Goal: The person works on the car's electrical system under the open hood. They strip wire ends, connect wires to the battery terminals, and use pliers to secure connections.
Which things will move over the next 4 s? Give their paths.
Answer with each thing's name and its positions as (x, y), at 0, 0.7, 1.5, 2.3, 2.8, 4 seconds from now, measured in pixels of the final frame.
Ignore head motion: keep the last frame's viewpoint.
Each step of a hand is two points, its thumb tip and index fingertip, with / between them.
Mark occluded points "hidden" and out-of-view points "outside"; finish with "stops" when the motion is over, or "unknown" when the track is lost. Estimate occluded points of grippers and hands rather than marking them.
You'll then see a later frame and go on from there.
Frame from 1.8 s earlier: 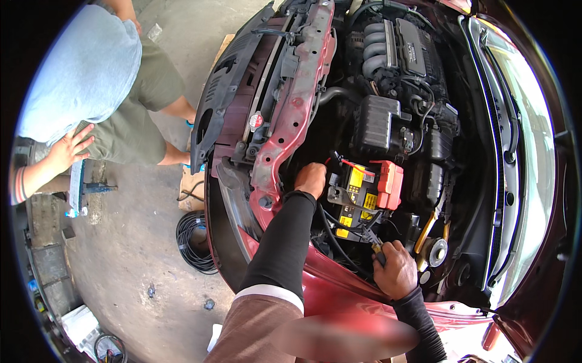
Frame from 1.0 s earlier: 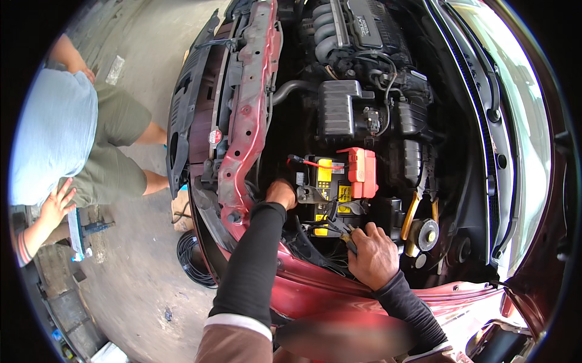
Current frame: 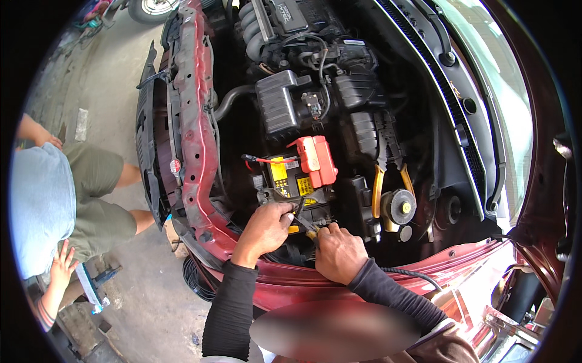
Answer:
small pliers with yellow-black handles: (311, 233) (360, 217) (363, 219) (307, 205) (314, 203) (317, 202)
black sleeved wire lead: (298, 211) (302, 213) (308, 222) (301, 220) (303, 209) (308, 211)
left hand: (293, 216)/(294, 206) (296, 220)/(304, 210) (299, 223)/(307, 213) (299, 224)/(298, 218) (312, 217)/(308, 211) (315, 214)/(313, 207)
right hand: (318, 250)/(325, 241) (354, 237)/(369, 237) (355, 238)/(364, 238) (319, 229)/(320, 216) (332, 220)/(326, 207) (335, 222)/(332, 210)

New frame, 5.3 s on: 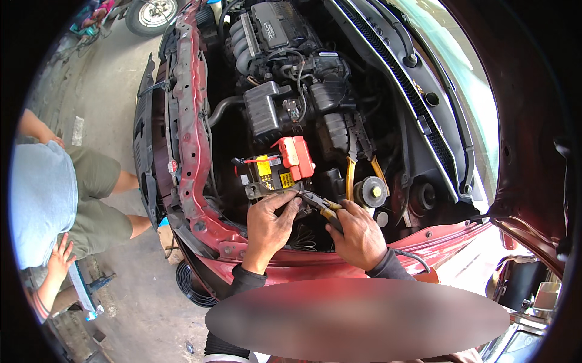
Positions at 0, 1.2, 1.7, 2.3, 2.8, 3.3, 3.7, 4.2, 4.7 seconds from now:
small pliers with yellow-black handles: (327, 210) (355, 202) (309, 223) (434, 285) (428, 329) (422, 194) (446, 164) (434, 147) (434, 147)
yellow-handled wire stripper: (360, 152) (360, 152) (360, 152) (360, 152) (360, 152) (360, 152) (360, 152) (360, 152) (357, 119)
black sleeved wire lead: (296, 197) (308, 205) (308, 209) (309, 213) (290, 218) (268, 222) (270, 223) (279, 222) (279, 215)
long black corrugated cable: (411, 256) hidden (410, 255) (363, 247) (331, 259) stops
left hand: (297, 200)/(295, 190) (307, 203)/(310, 202) (306, 217)/(306, 217) (303, 212)/(310, 206) (289, 209)/(290, 205) (263, 208)/(265, 203) (261, 205)/(264, 202) (278, 201)/(279, 198) (273, 200)/(278, 197)
right hand: (330, 228)/(337, 215) (346, 219)/(352, 199) (318, 227)/(301, 209) (407, 301)/(410, 286) (419, 337)/(427, 331) (414, 207)/(421, 200) (439, 178)/(449, 172) (371, 174)/(384, 171) (380, 143)/(389, 144)

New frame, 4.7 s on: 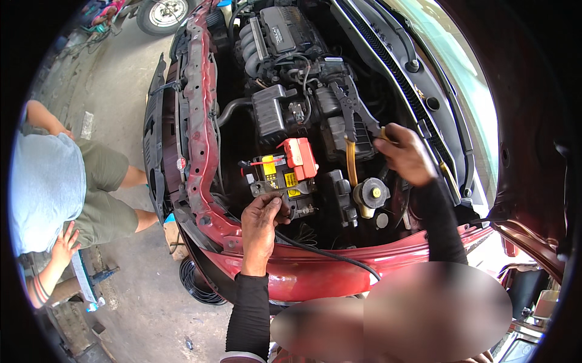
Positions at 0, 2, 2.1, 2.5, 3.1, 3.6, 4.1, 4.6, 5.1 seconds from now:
yellow-handled wire stripper: (358, 123) (278, 210) (276, 211) (260, 184) (283, 196) (272, 202) (277, 208) (276, 213) (267, 181)
black sleeved wire lead: (282, 212) (274, 227) (273, 228) (270, 227) (275, 223) (274, 229) (274, 229) (268, 235) (277, 228)
left hand: (276, 198)/(281, 195) (264, 208)/(266, 207) (264, 210)/(264, 213) (262, 209)/(255, 202) (266, 209)/(264, 210) (267, 214)/(270, 211) (265, 216)/(265, 209) (267, 208)/(263, 220) (267, 209)/(271, 201)
right hand: (380, 145)/(390, 146) (292, 224)/(302, 215) (286, 224)/(299, 217) (277, 200)/(283, 193) (293, 225)/(294, 214) (299, 216)/(291, 201) (300, 217)/(297, 204) (290, 227)/(300, 219) (282, 208)/(282, 194)

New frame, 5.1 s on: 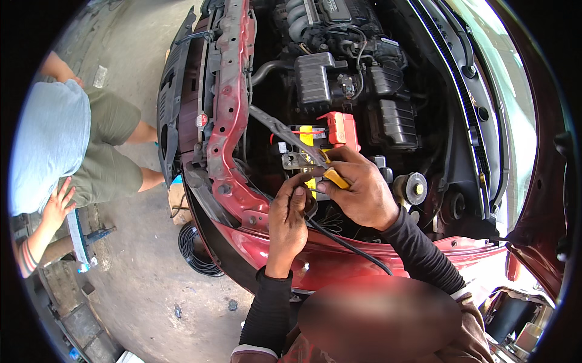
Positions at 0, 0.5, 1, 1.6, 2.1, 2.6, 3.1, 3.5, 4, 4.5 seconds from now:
yellow-handled wire stripper: (311, 154) (329, 165) (317, 186) (321, 180) (313, 200) (317, 196) (318, 195) (323, 187) (406, 107) (401, 109)
black sleeved wire lead: (311, 209) (314, 204) (322, 214) (314, 220) (311, 229) (312, 225) (308, 225) (308, 225) (309, 201) (314, 202)
left hand: (304, 186)/(308, 177) (306, 183)/(313, 177) (311, 192)/(313, 193) (310, 194)/(309, 195) (304, 192)/(303, 193) (304, 201)/(306, 199) (306, 198)/(304, 198) (311, 190)/(298, 202) (297, 191)/(301, 171) (303, 185)/(307, 176)
right hand: (322, 188)/(324, 171) (333, 199)/(338, 187) (344, 198)/(339, 184) (351, 192)/(345, 179) (322, 228)/(327, 215) (341, 207)/(336, 191) (336, 210)/(337, 198) (328, 210)/(338, 200) (398, 122)/(411, 123) (347, 180)/(343, 158)

